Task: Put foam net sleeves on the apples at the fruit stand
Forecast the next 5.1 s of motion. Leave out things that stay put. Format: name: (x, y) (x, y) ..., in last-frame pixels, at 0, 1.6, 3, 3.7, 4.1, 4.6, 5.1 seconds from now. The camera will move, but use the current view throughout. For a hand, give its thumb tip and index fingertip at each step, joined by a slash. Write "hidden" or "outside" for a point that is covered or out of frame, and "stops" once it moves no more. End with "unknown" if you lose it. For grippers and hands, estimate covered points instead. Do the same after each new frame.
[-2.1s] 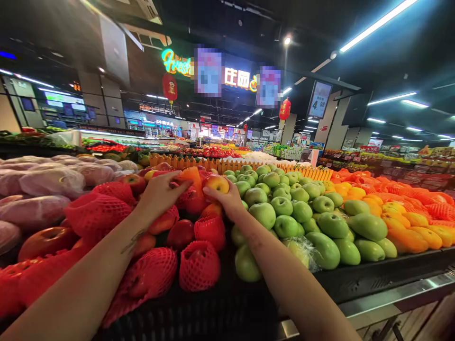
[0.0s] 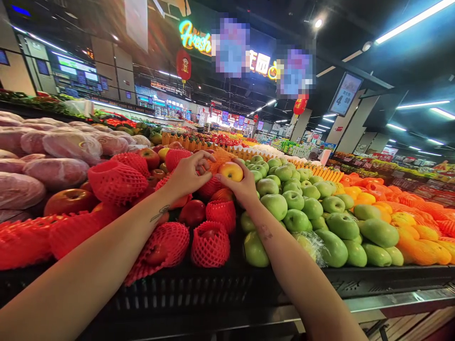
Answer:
yellow-red apple: (230, 173) (217, 171) (215, 177) (214, 176) (219, 184) (213, 175) (223, 172)
orange foam net sleeve: (220, 159) (214, 168) hidden hidden hidden hidden (223, 163)
left hand: (211, 174)/(214, 164) (223, 183)/(221, 159) (225, 187)/(222, 170) (224, 185)/(218, 174) (223, 199)/(221, 174) (223, 183)/(213, 174) (218, 163)/(217, 168)
right hand: (214, 176)/(228, 159) (221, 164)/(217, 175) (232, 183)/(221, 173) (224, 181)/(212, 171) (224, 176)/(220, 178) (223, 177)/(212, 171) (211, 180)/(221, 169)

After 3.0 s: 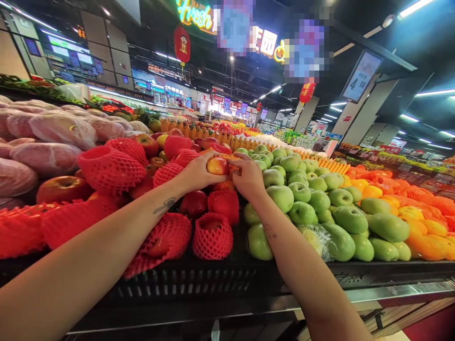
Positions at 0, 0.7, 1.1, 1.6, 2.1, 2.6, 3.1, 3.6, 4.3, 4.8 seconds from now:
yellow-red apple: (218, 167) (216, 166) (221, 173) (215, 164) (225, 161) (232, 157) (222, 156) (217, 157) (220, 156) (221, 161)
orange foam net sleeve: hidden hidden hidden hidden (226, 151) (233, 153) (222, 152) (219, 156) (221, 155) (222, 160)
left hand: (228, 177)/(224, 159) (226, 175)/(221, 163) (226, 190)/(224, 163) (226, 173)/(215, 163) (220, 151)/(219, 156) (222, 155)/(222, 160) (224, 161)/(215, 145) (225, 159)/(216, 146) (217, 165)/(221, 145) (223, 164)/(220, 153)
right hand: (235, 173)/(223, 162) (227, 171)/(214, 160) (227, 166)/(222, 167) (226, 167)/(214, 160) (213, 169)/(223, 157) (222, 161)/(233, 156) (220, 168)/(232, 152) (233, 155)/(233, 155) (236, 150)/(234, 150) (234, 151)/(236, 157)

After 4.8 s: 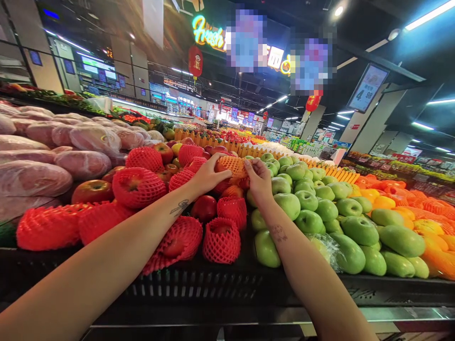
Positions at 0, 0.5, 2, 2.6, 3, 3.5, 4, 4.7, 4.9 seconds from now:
yellow-red apple: (231, 169) (231, 161) (243, 167) (240, 172) (183, 137) (177, 154) (173, 162) stops
orange foam net sleeve: (232, 168) (232, 159) (243, 166) (240, 171) (184, 136) (178, 152) (173, 162) stops
left hand: (233, 172)/(230, 161) (232, 167)/(228, 152) (240, 167)/(232, 165) (239, 188)/(248, 154) (202, 152)/(180, 126) (199, 156)/(167, 143) (228, 164)/(228, 159) unknown
right hand: (243, 160)/(245, 165) (238, 163)/(246, 161) (248, 158)/(242, 156) (239, 162)/(245, 158) (249, 155)/(251, 152) (250, 155)/(255, 154) (256, 155)/(256, 155) (238, 164)/(234, 160) (241, 163)/(241, 161)

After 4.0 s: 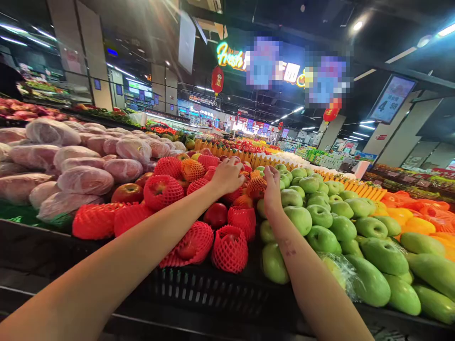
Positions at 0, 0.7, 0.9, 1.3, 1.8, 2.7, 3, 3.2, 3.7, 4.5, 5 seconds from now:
red apple: (216, 215) (216, 215) (216, 215) (216, 215) (216, 215) (219, 216) (221, 213) (226, 204) (234, 185) (239, 190) hidden
orange foam net sleeve: hidden (262, 166) (259, 163) (264, 168) (269, 172) (258, 180) (258, 184) (265, 182) (262, 182) (251, 190) (257, 187)
right hand: (266, 167)/(267, 167) (249, 176)/(246, 171) (252, 174)/(252, 173) (267, 174)/(271, 178) (282, 171)/(277, 171) (248, 183)/(251, 180) (248, 181)/(253, 171) (253, 180)/(258, 172) (249, 177)/(253, 171) unknown

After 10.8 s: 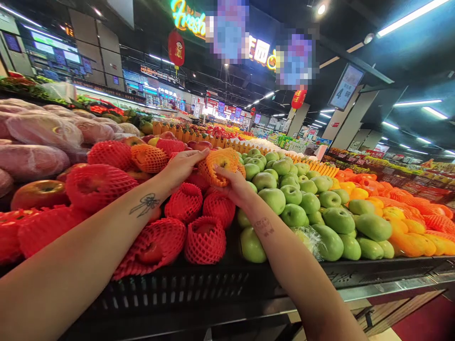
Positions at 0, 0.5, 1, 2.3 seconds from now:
red apple: (223, 168) (216, 161) (232, 157) (185, 134)
orange foam net sleeve: (224, 166) (216, 160) (225, 165) (185, 134)
left hand: (213, 149)/(212, 159) (210, 156)/(214, 157) (218, 169)/(207, 158) (205, 147)/(177, 129)
right hand: (210, 167)/(213, 161) (221, 156)/(218, 156) (236, 152)/(226, 152) (234, 152)/(236, 156)

